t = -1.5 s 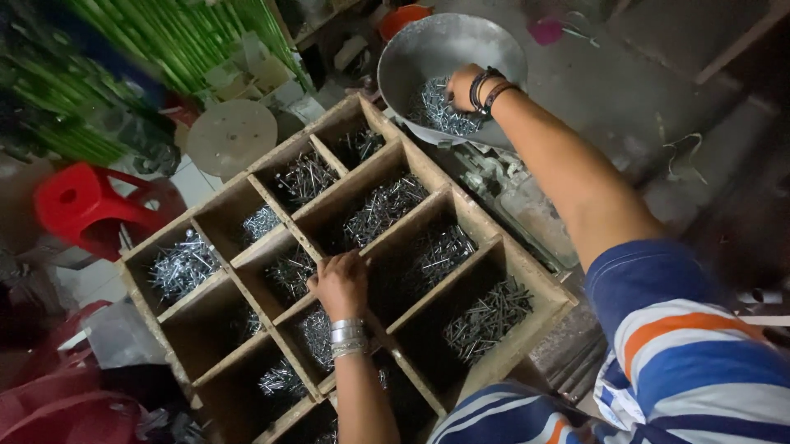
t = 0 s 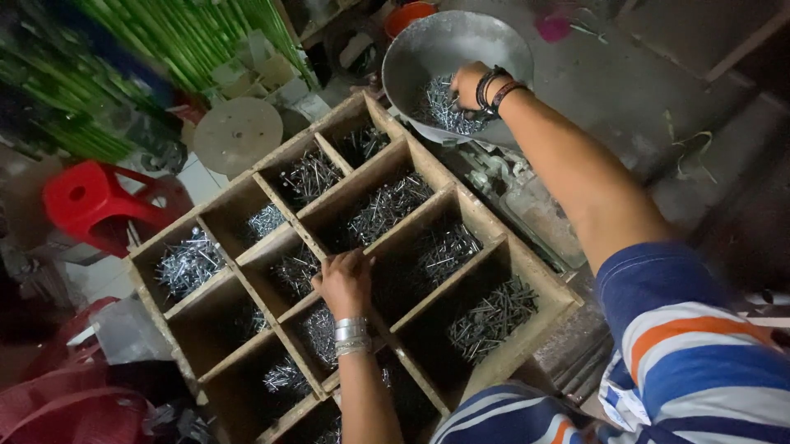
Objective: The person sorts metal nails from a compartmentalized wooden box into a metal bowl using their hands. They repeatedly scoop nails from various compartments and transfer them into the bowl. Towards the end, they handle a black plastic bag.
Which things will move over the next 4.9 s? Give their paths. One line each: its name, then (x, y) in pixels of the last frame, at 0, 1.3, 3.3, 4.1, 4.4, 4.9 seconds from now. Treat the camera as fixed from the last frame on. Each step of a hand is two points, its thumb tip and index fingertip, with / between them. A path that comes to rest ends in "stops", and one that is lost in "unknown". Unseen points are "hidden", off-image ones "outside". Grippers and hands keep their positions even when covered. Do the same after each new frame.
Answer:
handful of small nails: (457, 96) (451, 102) (464, 46) (230, 193) (228, 203) hidden
left hand: (373, 261)/(364, 252) (372, 261)/(363, 252) (368, 261)/(364, 258) (362, 256)/(361, 253) (357, 259)/(359, 252) (356, 264)/(360, 260)
right hand: (458, 102)/(454, 98) (443, 125)/(452, 108) (465, 30)/(449, 35) (230, 192)/(234, 198) (227, 205)/(223, 206) (244, 239)/(240, 233)

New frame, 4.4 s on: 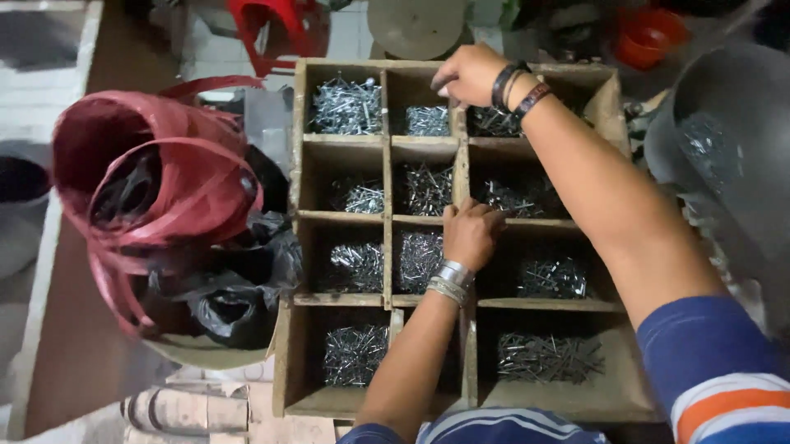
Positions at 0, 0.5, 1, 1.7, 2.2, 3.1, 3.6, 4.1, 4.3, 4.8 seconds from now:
black plastic bag: (262, 253) (262, 253) (262, 253) (271, 240) (268, 253) (271, 237) (262, 242) (241, 207) (230, 219) (521, 374)
roll of red plastic twine: (151, 173) (151, 173) (151, 173) (151, 173) (151, 173) (151, 173) (172, 176) (183, 166) stops
left hand: (497, 226)/(502, 222) (492, 230)/(499, 229) (373, 263)/(367, 249) (259, 260)/(245, 245) (245, 254)/(235, 255) (249, 260)/(259, 262) (265, 260)/(264, 262) (175, 252)/(191, 248) (129, 292)/(156, 280) (430, 411)/(441, 346)
right hand: (441, 91)/(432, 89) (429, 133)/(424, 124) (322, 212)/(319, 195) (292, 237)/(286, 226) (278, 261)/(275, 244) (267, 185)/(285, 181) (227, 208)/(243, 194) (276, 125)/(260, 129) (298, 147)/(283, 131) (657, 401)/(634, 369)

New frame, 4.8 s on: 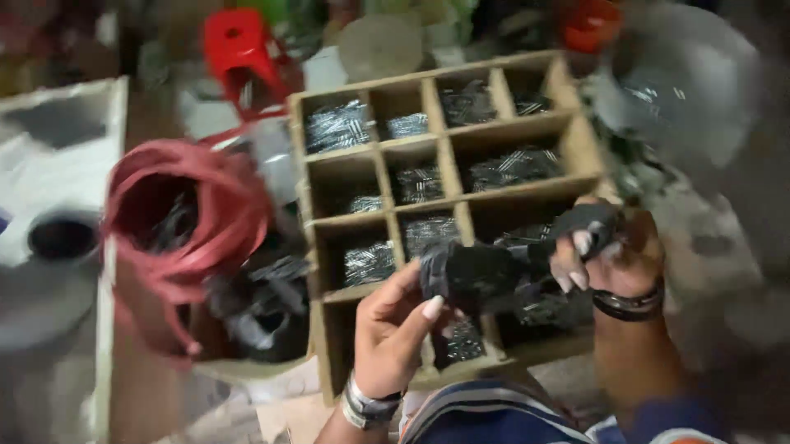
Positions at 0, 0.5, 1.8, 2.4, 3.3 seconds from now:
metal scoop bowl: (679, 84) (679, 84) (697, 66) (669, 68) (690, 73)
black plastic bag: (506, 269) (758, 242) (674, 217) (640, 218) (656, 227)
left hand: (439, 302)/(438, 258) (694, 244)/(682, 195) (661, 130)/(636, 135) (601, 144)/(602, 141) (620, 142)/(611, 154)
right hand: (606, 252)/(585, 237) outside (786, 127)/(761, 143) (765, 112)/(754, 127) (784, 112)/(772, 132)

